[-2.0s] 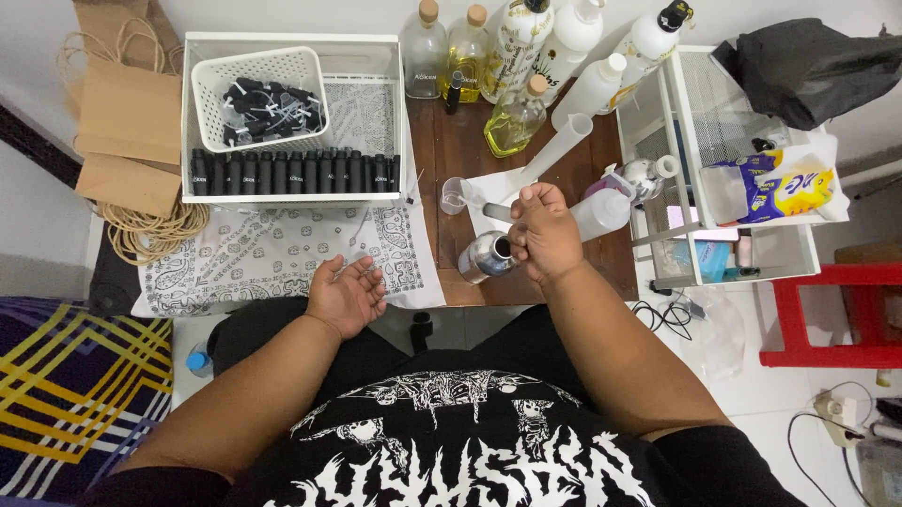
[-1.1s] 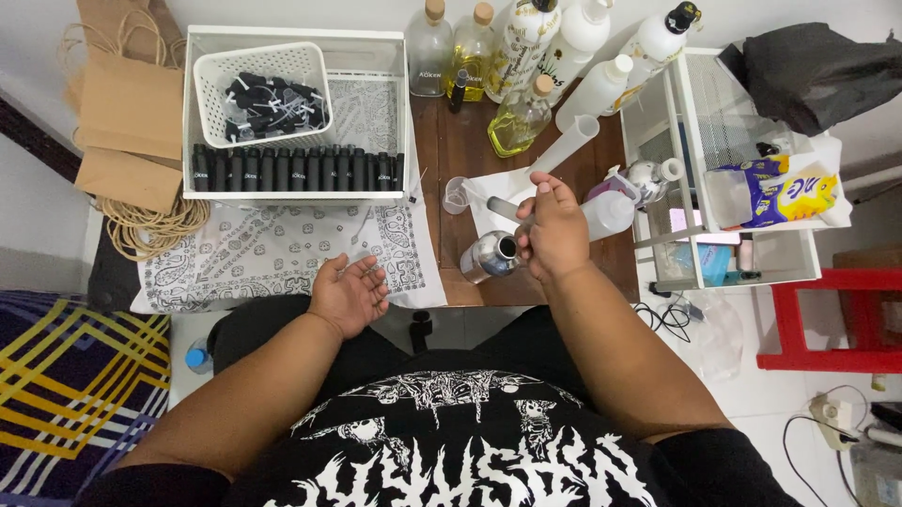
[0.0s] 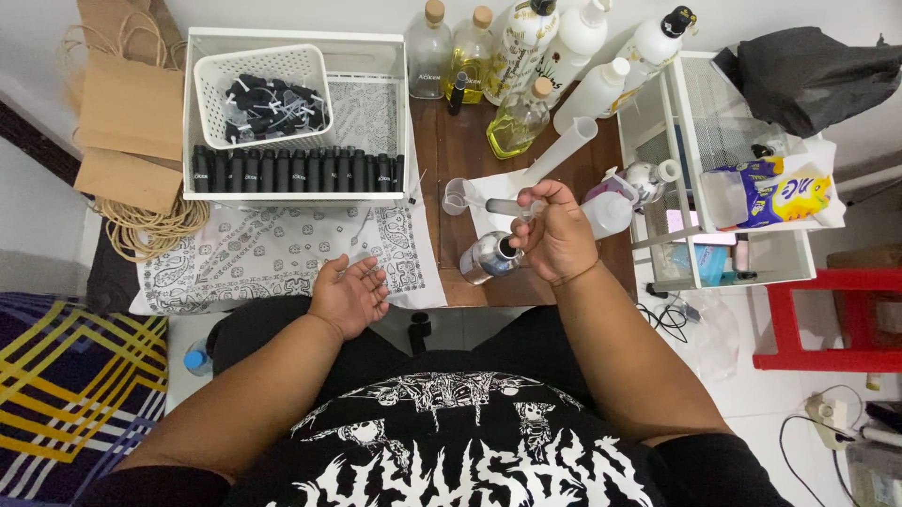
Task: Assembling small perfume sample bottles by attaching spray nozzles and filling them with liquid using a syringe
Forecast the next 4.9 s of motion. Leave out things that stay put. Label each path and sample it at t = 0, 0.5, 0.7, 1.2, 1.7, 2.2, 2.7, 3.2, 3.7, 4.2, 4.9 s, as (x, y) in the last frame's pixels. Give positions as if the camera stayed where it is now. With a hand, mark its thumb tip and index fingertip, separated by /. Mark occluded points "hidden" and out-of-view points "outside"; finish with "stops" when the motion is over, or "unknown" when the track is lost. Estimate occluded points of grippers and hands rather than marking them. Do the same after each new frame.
clear plastic syringe with tube: (507, 207) (574, 205) (604, 222) (653, 246) (543, 239) (546, 233) (534, 243) (521, 276) (521, 276) (521, 276) hidden
small white bottle plug: hidden (558, 261) (558, 261) (558, 261) hidden hidden hidden hidden (552, 252) (519, 239) (514, 244)
right hand: (533, 210)/(537, 190) (613, 211)/(620, 172) (649, 218)/(646, 186) (667, 237)/(666, 218) (547, 261)/(548, 256) (567, 251)/(576, 237) (553, 257)/(555, 242) (550, 253)/(552, 248) (540, 255)/(549, 241) (532, 237)/(523, 221) (511, 254)/(519, 242)

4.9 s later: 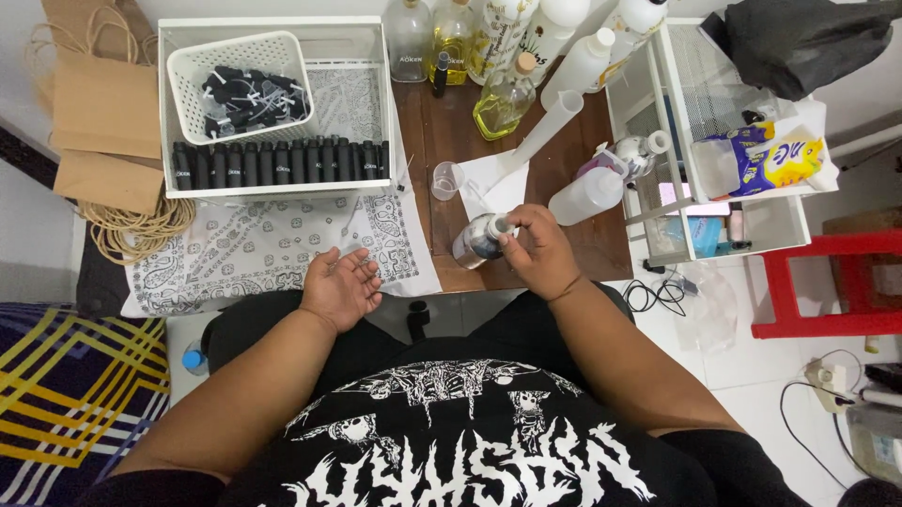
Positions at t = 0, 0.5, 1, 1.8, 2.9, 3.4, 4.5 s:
right hand: (501, 235)/(509, 223) (493, 239)/(501, 211) (487, 240)/(503, 207) (490, 240)/(499, 216) (481, 248)/(503, 206) (497, 241)/(505, 210) (498, 242)/(505, 217)

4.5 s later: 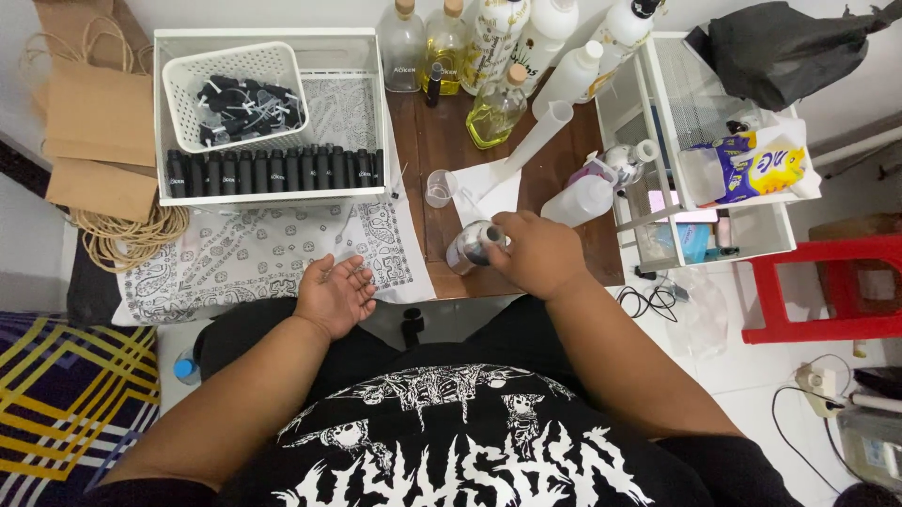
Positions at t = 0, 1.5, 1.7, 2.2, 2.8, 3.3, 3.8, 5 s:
aluminium bottle with dark and white label: (474, 246) (470, 248) (467, 248) (468, 254) (541, 256) (630, 247) (618, 233) (624, 232)
small white bottle plug: (495, 234) (494, 235) (493, 234) (540, 235) (606, 237) (678, 230) (665, 221) hidden
right hand: (490, 249)/(497, 224) (483, 244)/(496, 224) (482, 239)/(503, 229) (476, 234)/(500, 229) (574, 243)/(581, 226) (652, 234)/(665, 226) (645, 226)/(655, 221) (619, 157)/(649, 158)

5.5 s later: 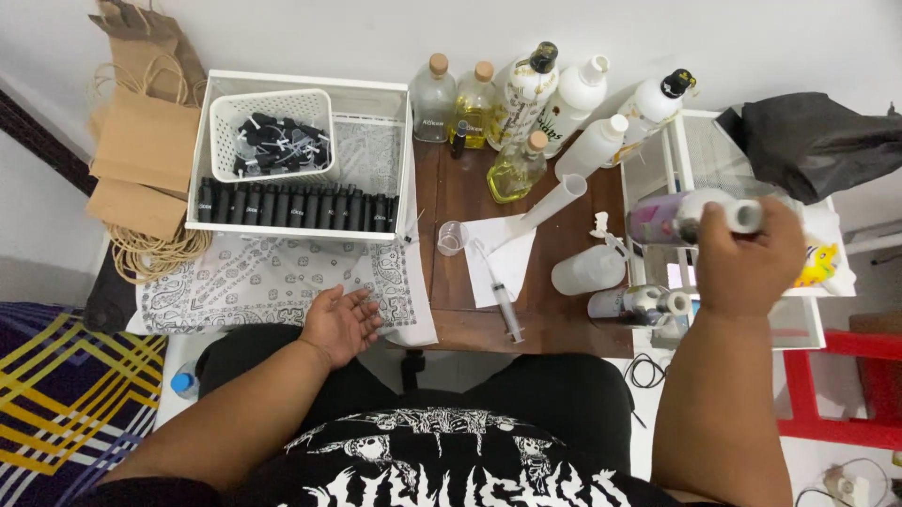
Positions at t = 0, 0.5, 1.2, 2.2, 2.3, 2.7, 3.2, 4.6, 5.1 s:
aluminium bottle with purple label: (682, 218) (494, 312) (465, 295) (468, 304) (466, 305) (465, 307) (467, 318) (463, 318) (467, 300)
small white bottle plug: (746, 215) (545, 284) (488, 275) (476, 286) (474, 287) (473, 295) (472, 309) hidden (525, 293)
left hand: (342, 289)/(366, 294) (345, 295)/(369, 301) (386, 315)/(392, 302) (478, 332)/(476, 288) (476, 326)/(476, 281) (485, 319)/(484, 286) (477, 338)/(471, 291) (479, 339)/(484, 291) (479, 332)/(473, 282)
right hand: (720, 208)/(740, 214) (513, 294)/(539, 275) (471, 286)/(492, 259) (469, 299)/(487, 281) (466, 298)/(478, 280) (465, 310)/(470, 278) (479, 326)/(468, 295) (474, 320)/(463, 311) (519, 296)/(521, 283)

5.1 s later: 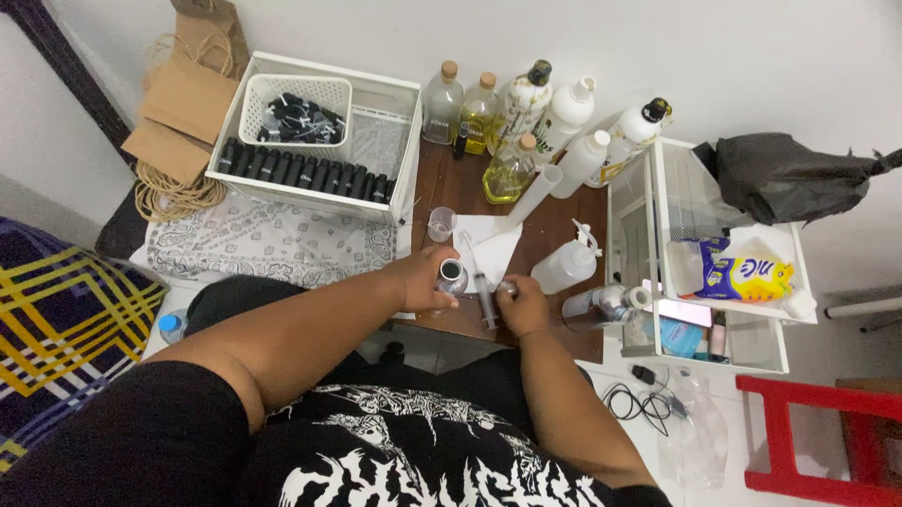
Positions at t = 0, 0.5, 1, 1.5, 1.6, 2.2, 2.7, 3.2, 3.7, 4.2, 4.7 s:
clear plastic syringe with tube: (485, 299) (485, 299) (504, 276) (523, 278) (504, 277) (476, 271) (469, 277) (464, 279) (463, 281) (481, 273) (484, 278)
left hand: (456, 304)/(457, 260) (452, 306)/(453, 260) (454, 309)/(456, 260) (459, 309)/(457, 255) (461, 304)/(457, 250) (478, 294)/(483, 269) (473, 292)/(466, 282) (473, 284)/(466, 280) (470, 286)/(475, 278) (473, 291)/(465, 277) (471, 291)/(466, 278)
right hand: (501, 289)/(505, 279) (492, 281)/(503, 297) (511, 289)/(520, 280) (520, 287)/(539, 268) (497, 285)/(514, 267) (464, 272)/(472, 259) (458, 280)/(467, 274) (458, 279)/(468, 275) (460, 280)/(469, 277) (502, 255)/(515, 262) (516, 268)/(475, 261)

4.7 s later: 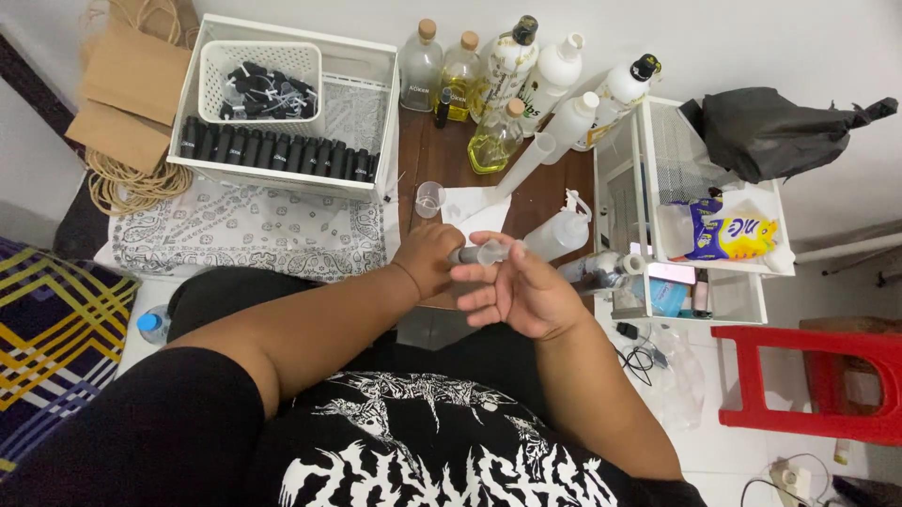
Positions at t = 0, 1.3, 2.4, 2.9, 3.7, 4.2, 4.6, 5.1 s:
clear plastic syringe with tube: (482, 253) (552, 255) (481, 221) (481, 220) (485, 215) (484, 216) stops
left hand: (465, 266)/(458, 252) (292, 222)/(308, 229) (303, 225)/(329, 231) stops
right hand: (518, 243)/(473, 238) (641, 245)/(560, 239) (510, 228)/(495, 213) (510, 226)/(497, 215) (515, 218)/(504, 214) (513, 222)/(505, 217) (507, 224)/(503, 218) (501, 227)/(500, 224)

